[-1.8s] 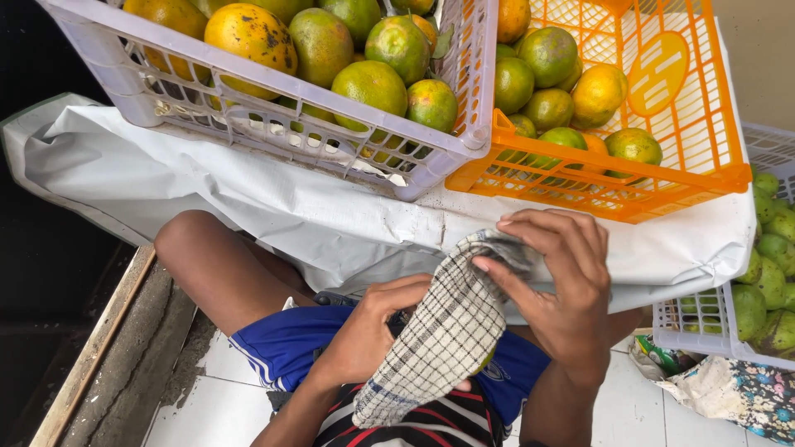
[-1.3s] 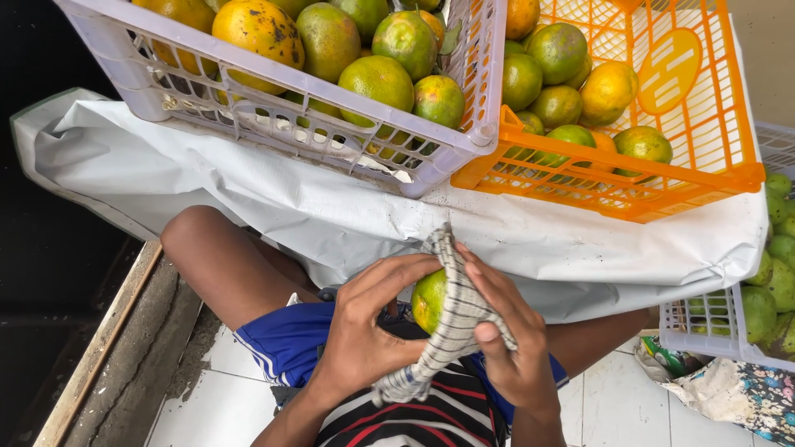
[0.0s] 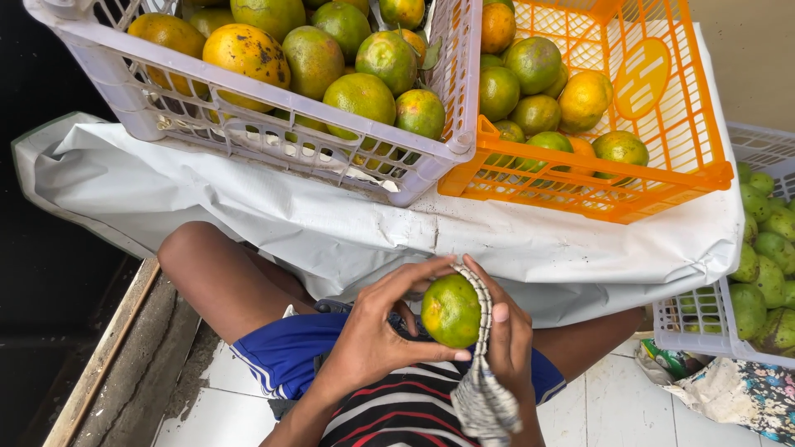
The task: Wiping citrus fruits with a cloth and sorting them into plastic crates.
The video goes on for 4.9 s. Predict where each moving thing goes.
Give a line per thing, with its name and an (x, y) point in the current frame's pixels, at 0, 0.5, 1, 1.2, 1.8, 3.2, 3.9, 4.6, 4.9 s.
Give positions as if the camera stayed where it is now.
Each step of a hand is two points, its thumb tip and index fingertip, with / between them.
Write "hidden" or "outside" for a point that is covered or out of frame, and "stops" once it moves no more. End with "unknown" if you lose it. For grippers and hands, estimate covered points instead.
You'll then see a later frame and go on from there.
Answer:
green citrus fruit: (452, 310) (444, 309) (446, 301) (456, 309) (447, 291) (418, 270) (432, 299) (433, 293) (437, 326)
white checked cloth: (482, 366) (458, 333) (465, 320) (485, 361) (466, 315) (440, 281) (441, 312) (472, 317) (437, 292)
left hand: (462, 360)/(451, 264) (452, 351)/(453, 277) (451, 342)/(449, 269) (460, 358)/(454, 272) (460, 331)/(450, 264) (429, 316)/(418, 239) (432, 335)/(432, 270) (429, 325)/(430, 268) (436, 328)/(436, 325)
right hand: (497, 308)/(470, 265) (480, 308)/(459, 258) (479, 317)/(480, 262) (505, 297)/(466, 254) (475, 330)/(499, 273) (448, 322)/(458, 276) (465, 356)/(466, 302) (505, 359)/(485, 319) (468, 345)/(460, 282)

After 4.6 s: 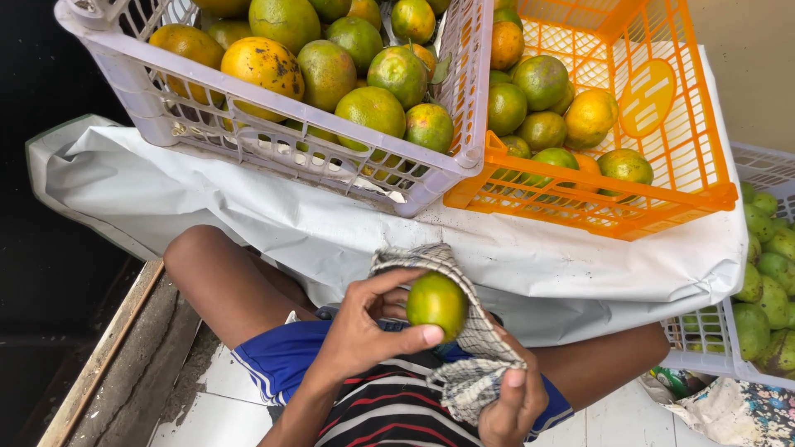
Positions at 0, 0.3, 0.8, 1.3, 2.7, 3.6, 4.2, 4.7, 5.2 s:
green citrus fruit: (436, 307) (440, 340) (434, 320) (403, 315) (421, 328) (418, 317) (423, 325) (421, 325) (430, 334)
white checked cloth: (475, 330) (441, 306) (445, 292) (464, 320) (564, 161) (562, 149) (597, 106) (621, 77) (556, 183)
left hand: (432, 338)/(433, 281) (439, 342)/(438, 339) (427, 340)/(430, 296) (393, 342)/(411, 279) (406, 358)/(429, 289) (405, 346)/(426, 280) (408, 356)/(432, 288) (407, 358)/(431, 288) (416, 363)/(438, 296)
right hand: (507, 373)/(486, 333) (471, 359)/(463, 296) (462, 343)/(473, 317) (504, 350)/(518, 331) (564, 111)/(595, 68) (650, 128)/(635, 119) unknown

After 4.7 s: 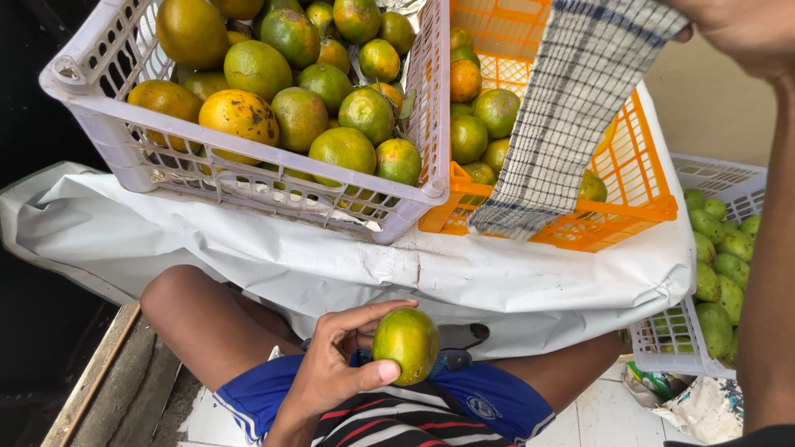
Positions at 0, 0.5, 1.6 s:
white checked cloth: (571, 112) (519, 209) (558, 189)
right hand: outside/(657, 22) (580, 255)/(559, 213) (607, 173)/(604, 175)

